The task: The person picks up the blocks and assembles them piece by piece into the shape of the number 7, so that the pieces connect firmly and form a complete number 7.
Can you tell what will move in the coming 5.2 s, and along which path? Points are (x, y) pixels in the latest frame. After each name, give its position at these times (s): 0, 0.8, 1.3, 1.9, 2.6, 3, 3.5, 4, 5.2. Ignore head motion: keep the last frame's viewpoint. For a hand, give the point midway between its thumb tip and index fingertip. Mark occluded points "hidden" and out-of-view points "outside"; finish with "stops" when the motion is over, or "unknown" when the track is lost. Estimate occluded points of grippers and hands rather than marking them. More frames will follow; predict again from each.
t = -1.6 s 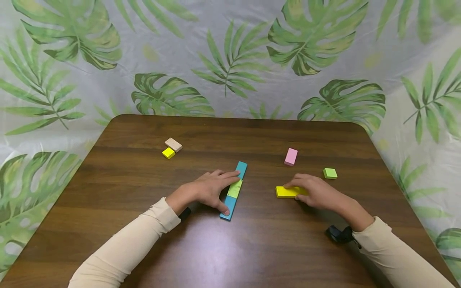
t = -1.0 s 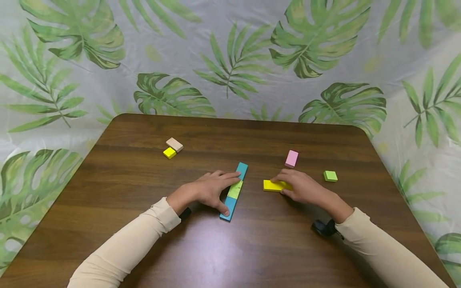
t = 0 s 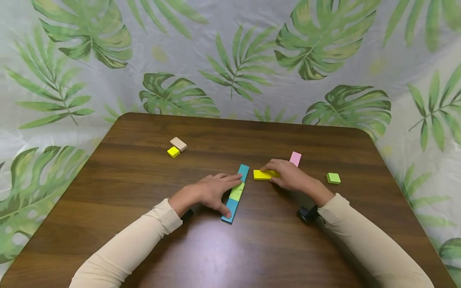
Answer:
long yellow block: (265, 175) (257, 164) (256, 161) stops
right hand: (268, 174) (261, 163) (260, 159) stops

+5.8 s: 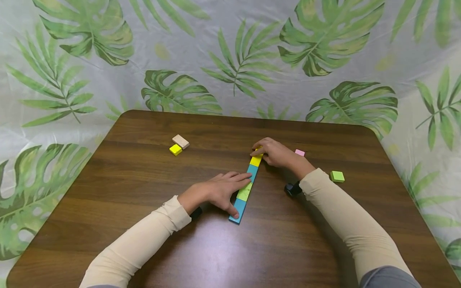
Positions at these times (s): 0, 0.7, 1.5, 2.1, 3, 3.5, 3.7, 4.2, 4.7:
small green block: (337, 176) (337, 176) (337, 176) (337, 176) (337, 177) (336, 177) (334, 178) (323, 179) (311, 180)
right hand: (260, 154) (260, 155) (308, 149) (332, 160) (337, 177) (336, 178) (334, 178) (324, 179) (311, 181)

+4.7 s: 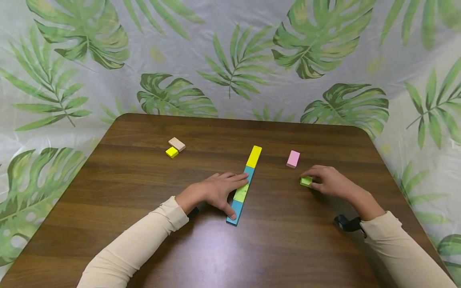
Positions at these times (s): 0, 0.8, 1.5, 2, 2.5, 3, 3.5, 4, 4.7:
small green block: (306, 181) (277, 182) (269, 174) (269, 159) (268, 150) (264, 144) (259, 142) stops
right hand: (307, 181) (279, 182) (271, 174) (270, 159) (270, 147) (267, 142) (262, 140) unknown

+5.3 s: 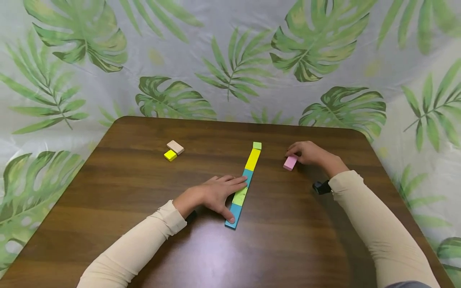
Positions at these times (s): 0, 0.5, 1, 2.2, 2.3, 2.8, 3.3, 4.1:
pink block: (290, 162) (286, 160) (285, 158) (280, 148) (278, 147) (273, 142) (270, 140) (256, 136)
right hand: (293, 156) (289, 157) (287, 156) (283, 147) (282, 145) (276, 140) (273, 137) (260, 134)

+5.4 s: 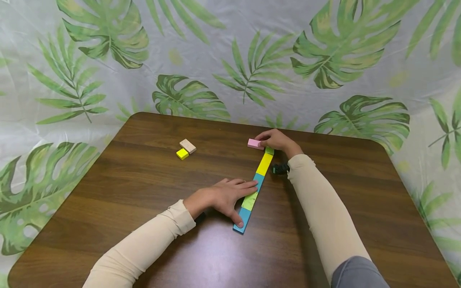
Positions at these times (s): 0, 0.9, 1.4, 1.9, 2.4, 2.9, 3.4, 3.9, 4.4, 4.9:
right hand: (260, 142) (261, 146) (264, 143) (269, 146) stops

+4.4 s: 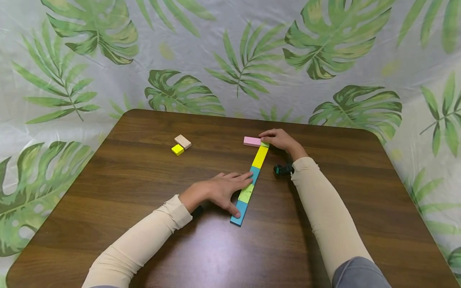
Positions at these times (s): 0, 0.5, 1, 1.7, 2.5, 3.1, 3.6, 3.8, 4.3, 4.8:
beige wooden block: (183, 142) (183, 142) (183, 142) (184, 143) (184, 142) (185, 142) (191, 140) (194, 139) (204, 139) (209, 138)
left hand: (251, 195) (233, 171) (208, 148) (190, 134) (186, 139) (189, 140) (195, 137) (196, 138) (206, 137) (212, 138)

